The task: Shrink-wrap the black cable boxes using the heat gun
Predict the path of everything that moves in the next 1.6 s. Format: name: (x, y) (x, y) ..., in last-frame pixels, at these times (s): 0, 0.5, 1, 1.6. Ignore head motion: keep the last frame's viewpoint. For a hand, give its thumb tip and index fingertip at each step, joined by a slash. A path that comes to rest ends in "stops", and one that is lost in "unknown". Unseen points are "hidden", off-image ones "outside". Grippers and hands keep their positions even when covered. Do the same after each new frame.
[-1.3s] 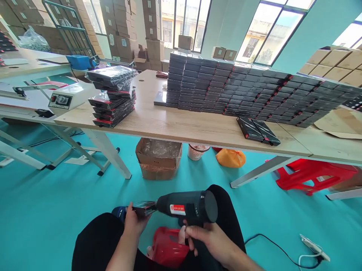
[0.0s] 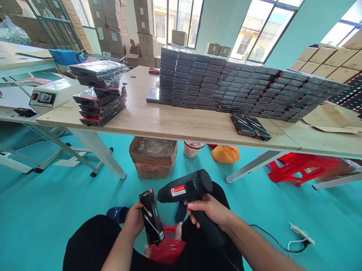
black heat gun: (189, 187) (199, 213) (185, 213) (192, 214)
black cable box: (152, 217) (149, 209) (145, 209) (140, 210)
left hand: (147, 205)/(147, 202) (142, 204)/(142, 200) (143, 208)/(142, 204) (130, 202)/(134, 200)
right hand: (189, 206)/(187, 206) (201, 239)/(199, 239) (184, 238)/(187, 243) (190, 238)/(190, 241)

